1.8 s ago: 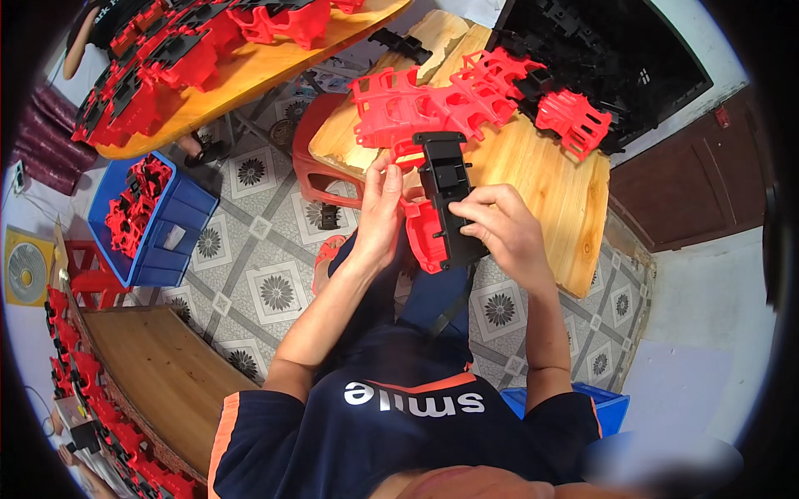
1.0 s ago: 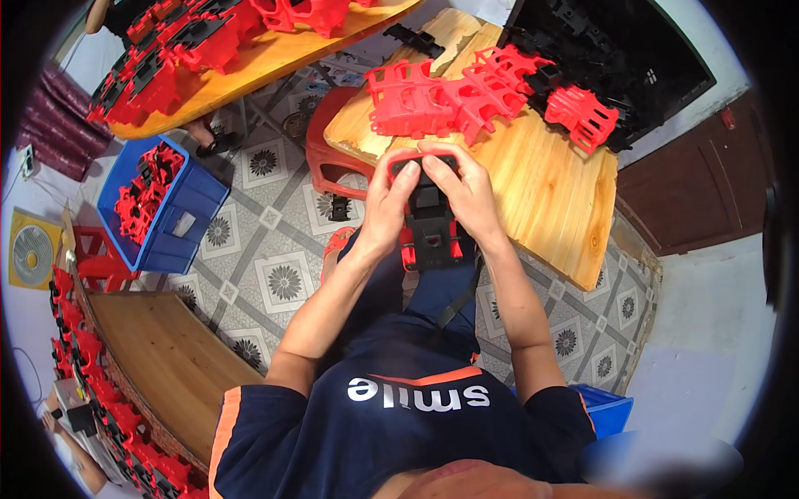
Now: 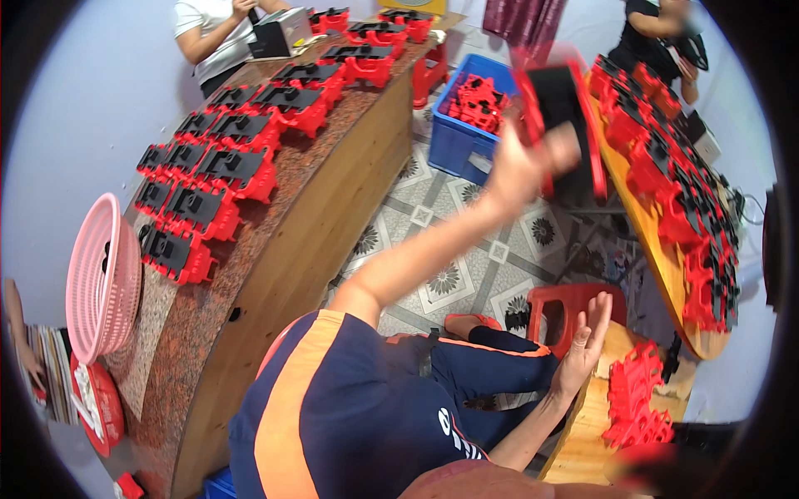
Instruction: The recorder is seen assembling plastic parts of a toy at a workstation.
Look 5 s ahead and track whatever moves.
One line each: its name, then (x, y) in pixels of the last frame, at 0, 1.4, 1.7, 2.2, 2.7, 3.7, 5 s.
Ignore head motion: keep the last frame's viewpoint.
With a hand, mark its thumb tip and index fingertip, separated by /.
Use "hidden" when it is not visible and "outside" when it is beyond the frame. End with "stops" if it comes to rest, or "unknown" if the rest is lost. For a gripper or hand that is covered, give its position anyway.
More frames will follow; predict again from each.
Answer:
red plastic toy car body: (654, 441) (654, 441) (645, 447) outside (635, 469) (596, 458) (606, 439)
black plastic toy chassis: hidden hidden hidden hidden hidden (578, 496) (570, 427)
red plastic toy car body: (631, 406) (631, 406) (631, 406) (613, 459) (619, 446) stops
left hand: (566, 141)/(525, 104) (631, 222)/(653, 201) (614, 398)/(644, 395) (590, 472)/(610, 465) (606, 445)/(619, 416) (578, 419)/(589, 400) (576, 427)/(599, 380)
right hand: (589, 326)/(607, 296) (577, 440)/(580, 438) (616, 427)/(618, 434) (557, 498)/(562, 496) (622, 486)/(628, 483) outside (561, 438)/(566, 453)

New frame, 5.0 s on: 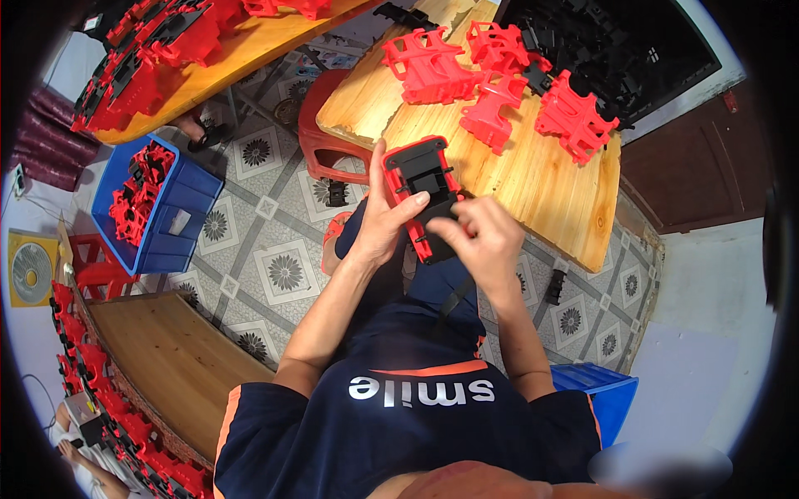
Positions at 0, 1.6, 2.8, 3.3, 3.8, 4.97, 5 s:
red plastic toy car body: (419, 202) (45, 395) hidden hidden hidden hidden hidden
black plastic toy chassis: (554, 287) (554, 287) (554, 287) (554, 287) (555, 283) (516, 162) (516, 162)
right hand: (439, 217)/(465, 209) (302, 196)/(289, 187) (465, 259)/(463, 245) (518, 274)/(526, 275) (537, 289)/(559, 287) (575, 106)/(584, 86) (576, 83)/(587, 68)

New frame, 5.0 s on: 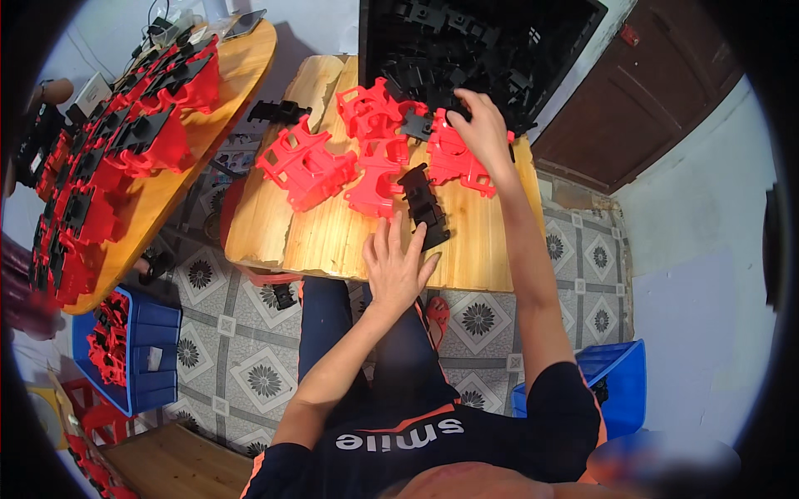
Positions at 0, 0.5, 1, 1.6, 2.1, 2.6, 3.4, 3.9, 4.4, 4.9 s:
red plastic toy car body: (378, 176) (378, 176) (379, 186) (356, 233) (330, 259) (344, 282) (345, 300) (282, 304) (214, 325) (89, 467)
black plastic toy chassis: hidden (499, 87) (469, 219) (479, 225) (475, 213) (360, 287) (346, 305) (280, 309) (219, 340) hidden
left hand: (433, 256)/(422, 224) (419, 249)/(395, 222) (376, 226)/(346, 202) (359, 239)/(321, 204) (289, 256)/(298, 236) (324, 273)/(318, 242) (307, 264)/(317, 254) (225, 297)/(224, 276) (257, 365)/(182, 350) (70, 440)/(98, 472)
right hand: (454, 113)/(461, 91) (523, 89)/(530, 85) (459, 185)/(480, 164) (371, 188)/(368, 168) (483, 212)/(492, 205) (383, 320)/(366, 308) (328, 265)/(330, 239) (291, 315)/(278, 266) (215, 321)/(203, 300) (251, 349)/(242, 339)

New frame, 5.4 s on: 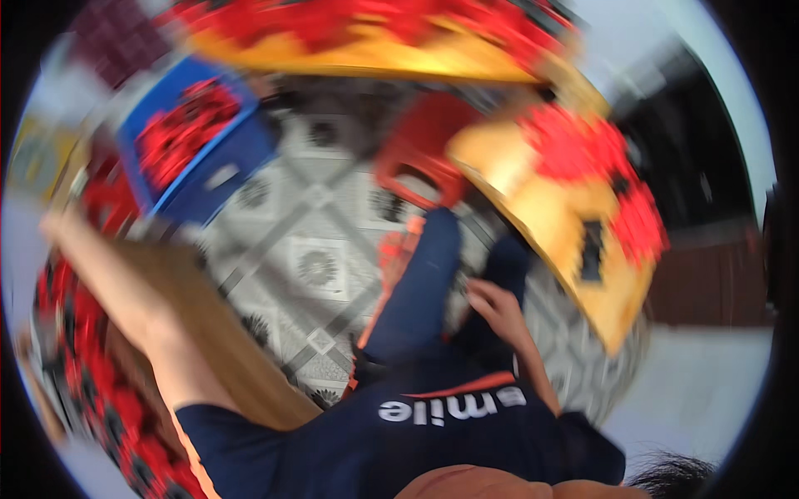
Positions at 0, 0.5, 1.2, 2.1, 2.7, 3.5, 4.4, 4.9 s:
black plastic toy chassis: (592, 251) (593, 241) (609, 261) (597, 239) (567, 258) (537, 274) (419, 207) (186, 206)
red plastic toy car body: (559, 141) (559, 141) (585, 180) (547, 249) (539, 244) (541, 275) (412, 203) (185, 198)
red plastic toy car body: (576, 176) (576, 176) (580, 153) (567, 175) stops
left hand: (203, 111)/(181, 148) (557, 178)/(531, 133) (562, 194)/(561, 153) (542, 241)/(530, 205) (531, 252)/(501, 190) (545, 268)/(519, 207) (461, 275)/(358, 186) (274, 207)/(123, 215)
right hand: (472, 298)/(470, 283) (593, 253)/(608, 251) (602, 190)/(602, 191) (604, 227)/(602, 213) (580, 285)/(589, 276) (561, 245)/(567, 233) (468, 242)/(461, 174) (425, 153)/(352, 93)

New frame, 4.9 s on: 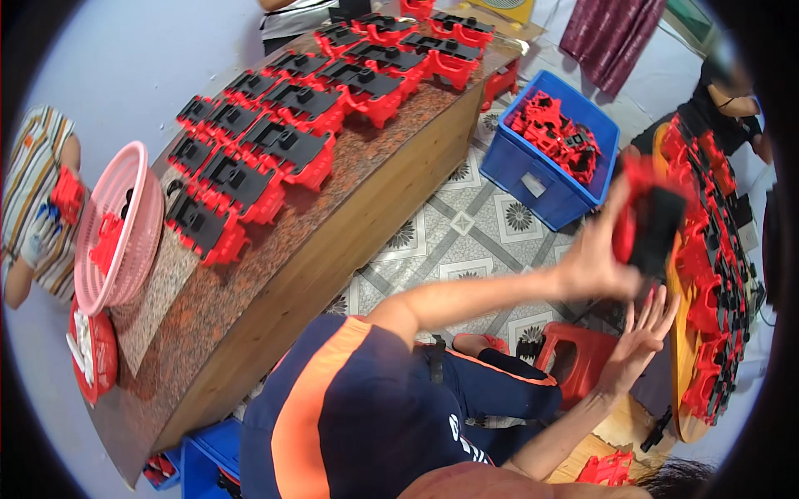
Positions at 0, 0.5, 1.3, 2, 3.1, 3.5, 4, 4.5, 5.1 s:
black plastic toy chassis: (655, 235) outside hidden hidden hidden hidden hidden hidden hidden
red plastic toy car body: (637, 218) (269, 7) hidden hidden hidden hidden hidden hidden hidden
red plastic toy car body: (610, 465) (610, 465) (610, 465) (610, 465) (557, 411) (568, 418) (560, 420) (560, 422) (554, 434)
black plastic toy chassis: (657, 430) (657, 430) (657, 430) (657, 430) (653, 423) (571, 480) (564, 476) (573, 449) (563, 450)
left hand: (633, 275)/(619, 165) outside/(272, 6) (264, 23)/(253, 35) outside (560, 415)/(570, 383) (572, 422)/(587, 397) (572, 428)/(585, 394) (570, 444)/(593, 404) (563, 457)/(593, 407)
right hand: (666, 347)/(670, 296) (575, 394)/(578, 385) (551, 406)/(554, 397) (580, 474)/(585, 479) (645, 429)/(653, 432) outside (567, 489)/(574, 485) (556, 459)/(565, 470) (599, 453)/(608, 445)

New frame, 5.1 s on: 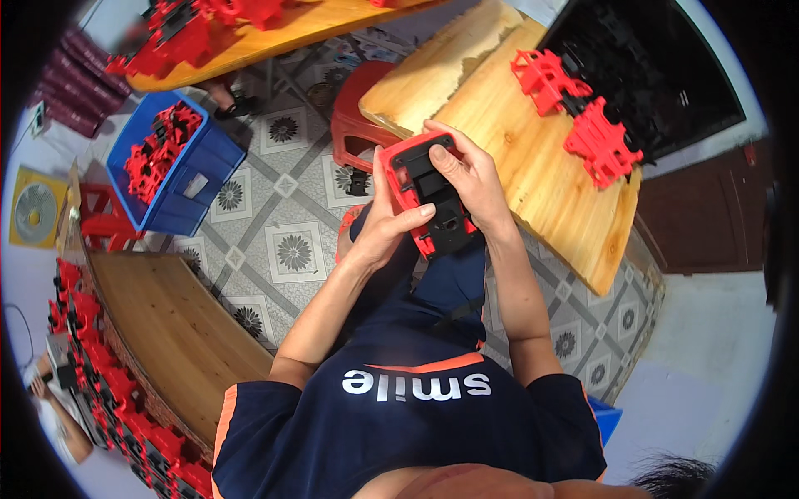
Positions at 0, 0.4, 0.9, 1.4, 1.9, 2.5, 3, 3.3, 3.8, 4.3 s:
red plastic toy car body: (59, 287) (59, 287) (59, 287) (59, 287) (66, 296) (69, 311) (69, 311) (69, 311) hidden hidden
black plastic toy chassis: (52, 286) (52, 286) (52, 286) (52, 286) (59, 294) (63, 312) (63, 312) (63, 312) hidden hidden
red plastic toy car body: (424, 195) (420, 187) (333, 135) (296, 165) (360, 196) (341, 195) (247, 163) (68, 194) (62, 262) hidden
black plastic toy chassis: (434, 196) (420, 197) (328, 143) (294, 156) (354, 185) (338, 189) (245, 159) (71, 179) (61, 263) hidden
left hand: (433, 207)/(388, 149) (394, 170)/(372, 142) (356, 189)/(258, 150) (104, 166)/(88, 172) (72, 258)/(67, 253) (83, 245)/(64, 246) (229, 185)/(207, 162) (76, 180)/(73, 208) (62, 260)/(71, 266) (130, 169)/(129, 171)
right hand: (443, 148)/(444, 125) (423, 154)/(413, 129) (366, 182)/(372, 134) (317, 169)/(314, 158) (375, 198)/(370, 188) (357, 196)/(356, 185) (280, 181)/(284, 157) (308, 209)/(303, 193) (385, 218)/(382, 210) (401, 226)/(401, 214)

